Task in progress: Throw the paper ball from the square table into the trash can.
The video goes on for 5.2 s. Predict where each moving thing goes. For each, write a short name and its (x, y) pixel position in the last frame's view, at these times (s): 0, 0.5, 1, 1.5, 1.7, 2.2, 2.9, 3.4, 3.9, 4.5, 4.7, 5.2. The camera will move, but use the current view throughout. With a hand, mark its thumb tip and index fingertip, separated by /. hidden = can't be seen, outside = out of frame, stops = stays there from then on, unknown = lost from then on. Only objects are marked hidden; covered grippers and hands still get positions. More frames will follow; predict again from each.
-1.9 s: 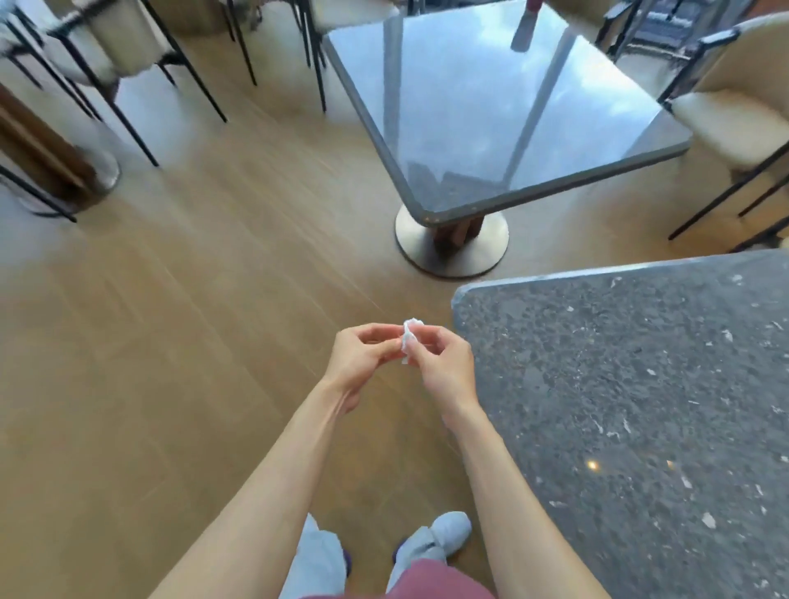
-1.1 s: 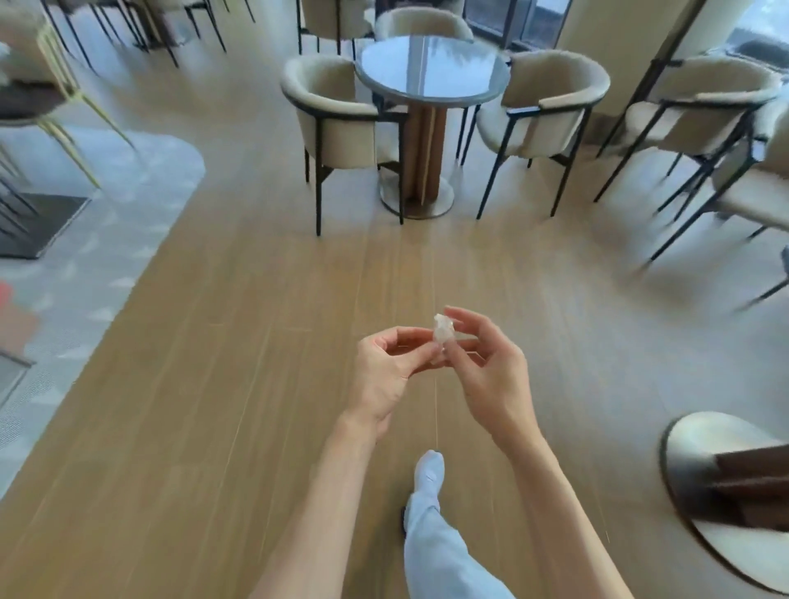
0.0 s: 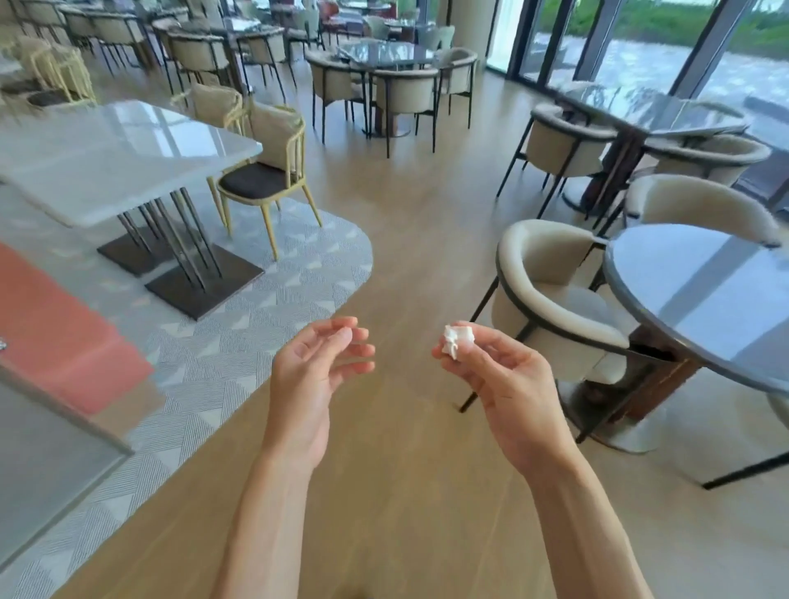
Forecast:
crumpled white paper ball: (457, 340) (441, 173) (397, 88) (365, 45) (367, 38) (368, 15) (341, 10) (316, 5) outside outside outside outside
left hand: (346, 337)/(353, 329) (371, 181)/(377, 175) (350, 88)/(355, 81) (333, 44)/(337, 38) (342, 42)/(346, 35) (342, 16)/(345, 12) (327, 5)/(330, 3) (302, 2)/outside outside outside outside outside
right hand: (459, 339)/(447, 332) (443, 171)/(436, 174) (398, 85)/(394, 89) (364, 39)/(366, 47) (368, 33)/(368, 39) (368, 13)/(366, 16) (341, 10)/(339, 10) (316, 4)/(315, 4) outside outside outside outside

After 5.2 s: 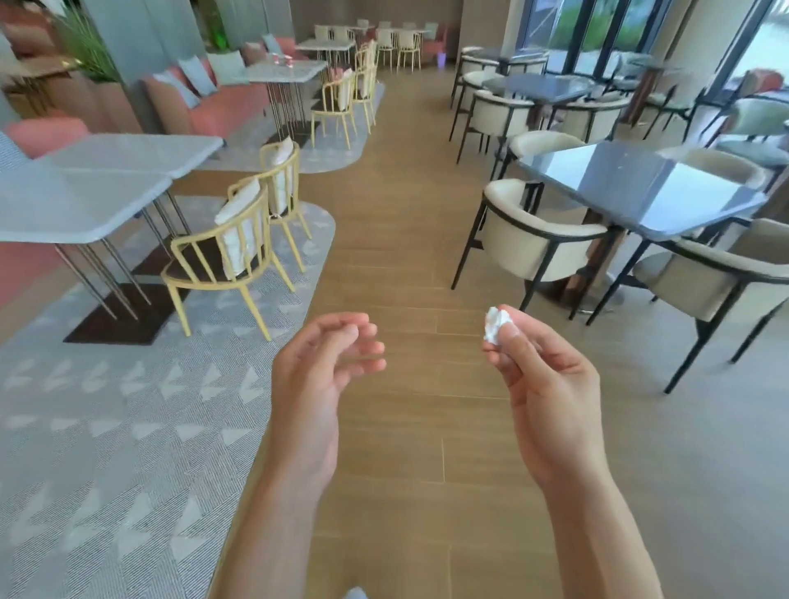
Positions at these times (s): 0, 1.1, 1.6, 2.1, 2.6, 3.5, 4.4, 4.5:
crumpled white paper ball: (496, 325) (449, 101) (436, 81) (436, 55) (439, 49) (430, 37) (443, 29) (443, 32)
left hand: (354, 330)/(370, 328) (406, 107)/(413, 103) (402, 89)/(408, 83) (412, 53)/(415, 50) (420, 50)/(423, 48) (412, 33)/(415, 31) (429, 29)/(431, 27) (429, 32)/(431, 30)
right hand: (504, 326)/(492, 316) (451, 100)/(446, 98) (439, 79)/(435, 80) (438, 54)/(435, 53) (441, 49)/(439, 47) (431, 37)/(430, 36) (444, 29)/(444, 28) (443, 31)/(443, 31)

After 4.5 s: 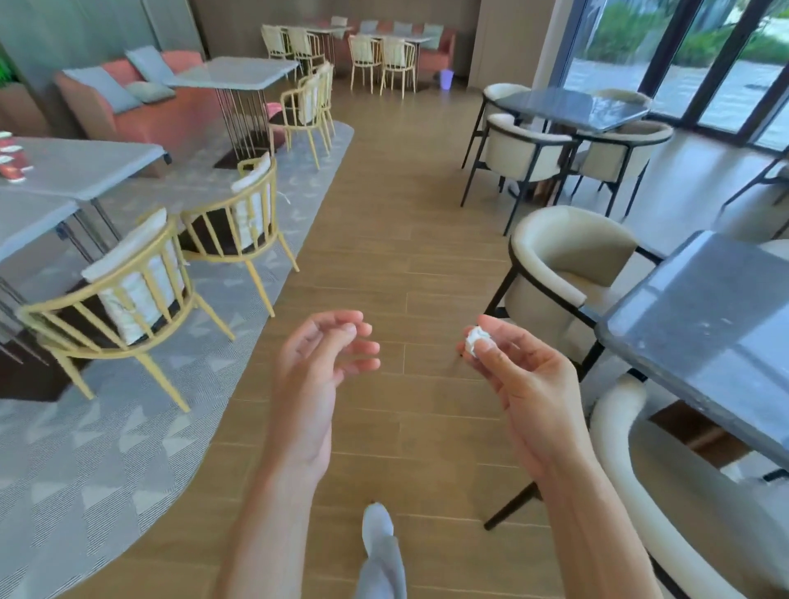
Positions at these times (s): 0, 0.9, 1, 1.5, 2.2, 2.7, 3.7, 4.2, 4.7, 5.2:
crumpled white paper ball: (477, 340) (449, 115) (445, 98) (436, 73) (427, 49) (436, 36) (433, 27) (421, 21) (403, 14) (388, 13)
left hand: (347, 332)/(364, 325) (409, 110)/(417, 105) (409, 92)/(416, 85) (405, 72)/(410, 66) (405, 41)/(408, 39) (415, 32)/(419, 27) (418, 27)/(422, 23) (408, 20)/(411, 17) (391, 13)/(393, 10) (381, 13)/(383, 11)
right hand: (480, 341)/(476, 325) (446, 117)/(447, 111) (445, 98)/(445, 94) (436, 72)/(435, 72) (428, 48)/(426, 48) (436, 36)/(436, 35) (432, 27)/(433, 26) (421, 21)/(421, 20) (404, 14)/(403, 13) (388, 13)/(388, 11)

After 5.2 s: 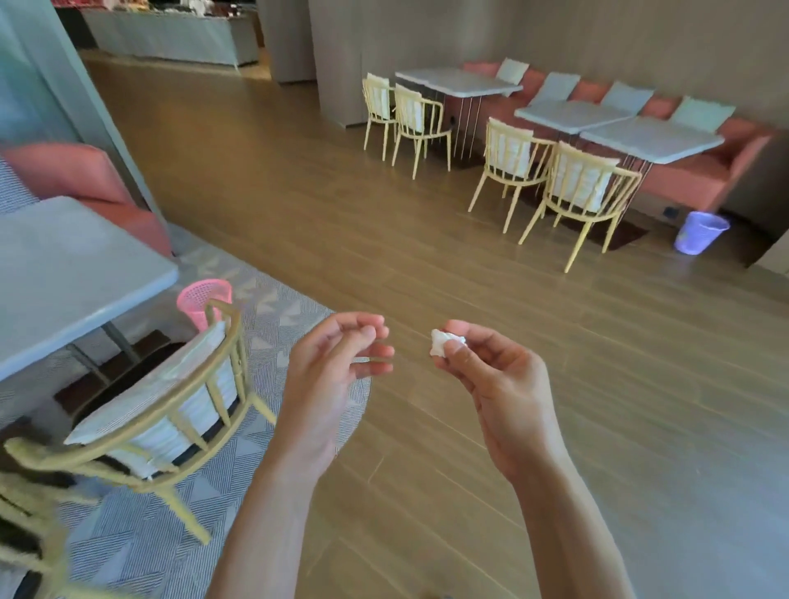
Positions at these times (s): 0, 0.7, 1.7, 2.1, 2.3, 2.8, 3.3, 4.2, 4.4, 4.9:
crumpled white paper ball: (445, 343) (344, 161) (213, 103) (164, 121) (148, 128) (162, 205) (198, 264) hidden hidden hidden
left hand: (363, 333)/(381, 328) (312, 152)/(318, 149) (190, 102)/(183, 100) (161, 116)/(155, 117) (151, 126)/(145, 127) (165, 206)/(162, 205) (199, 264)/(197, 269) (107, 151)/(101, 146) (110, 126)/(103, 122) (210, 101)/(202, 97)
right hand: (445, 343)/(444, 327) (346, 152)/(345, 155) (213, 99)/(211, 99) (165, 120)/(162, 117) (148, 129)/(145, 126) (164, 205)/(160, 203) (195, 260)/(193, 265) (100, 150)/(98, 149) (99, 125)/(99, 122) (185, 117)/(188, 114)

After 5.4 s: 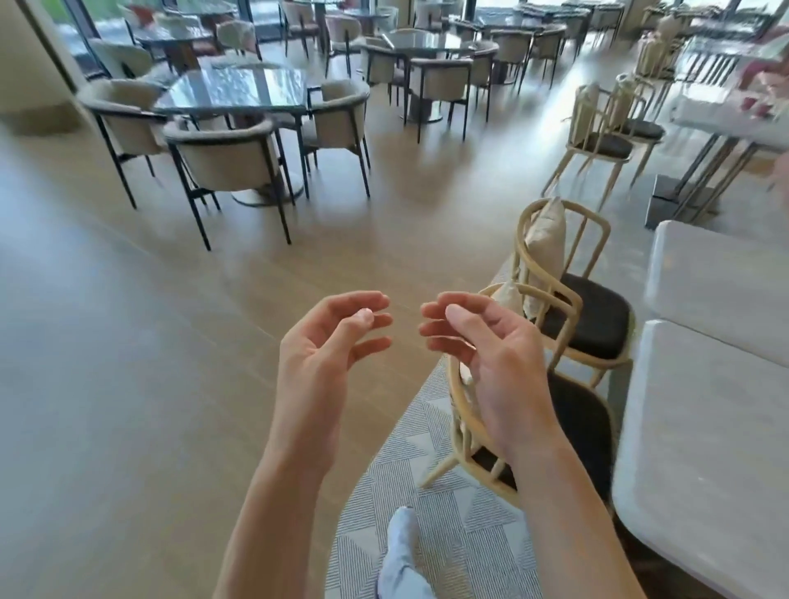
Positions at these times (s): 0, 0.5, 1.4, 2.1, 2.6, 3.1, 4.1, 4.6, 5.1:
left hand: (365, 315)/(383, 303) (332, 101)/(344, 92) (350, 17)/(354, 13) (391, 0)/outside outside outside outside outside outside
right hand: (455, 309)/(439, 303) (388, 101)/(379, 93) (381, 22)/(375, 17) (415, 1)/outside outside outside outside outside outside

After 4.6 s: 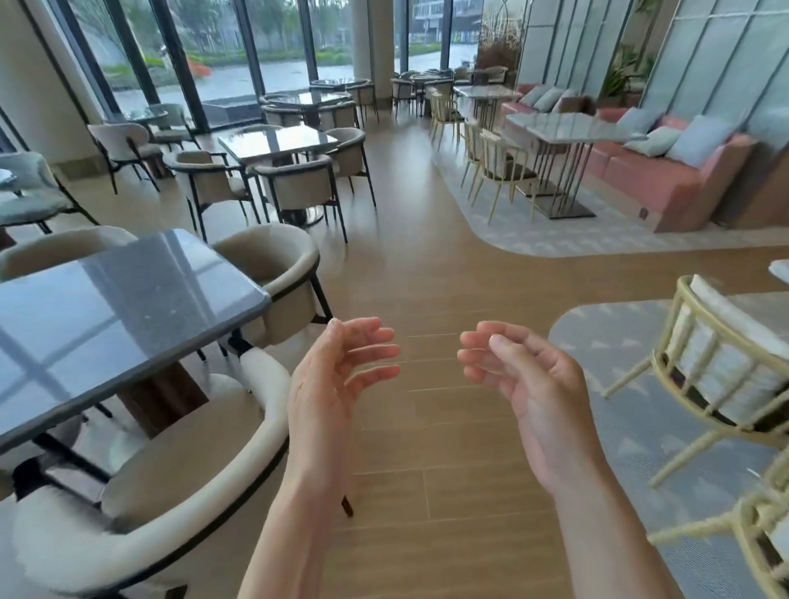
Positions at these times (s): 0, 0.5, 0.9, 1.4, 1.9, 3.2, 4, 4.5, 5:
left hand: (339, 317)/(381, 326) (382, 188)/(398, 187) (389, 129)/(404, 133) (397, 111)/(405, 113) (384, 94)/(391, 94) (395, 73)/(399, 72) (397, 66)/(399, 65) (399, 64)/(400, 63) (389, 64)/(390, 63)
right hand: (490, 341)/(476, 331) (467, 191)/(456, 191) (447, 140)/(443, 140) (435, 120)/(430, 120) (413, 100)/(409, 100) (413, 73)/(411, 72) (410, 65)/(408, 64) (411, 64)/(409, 63) (401, 66)/(399, 65)

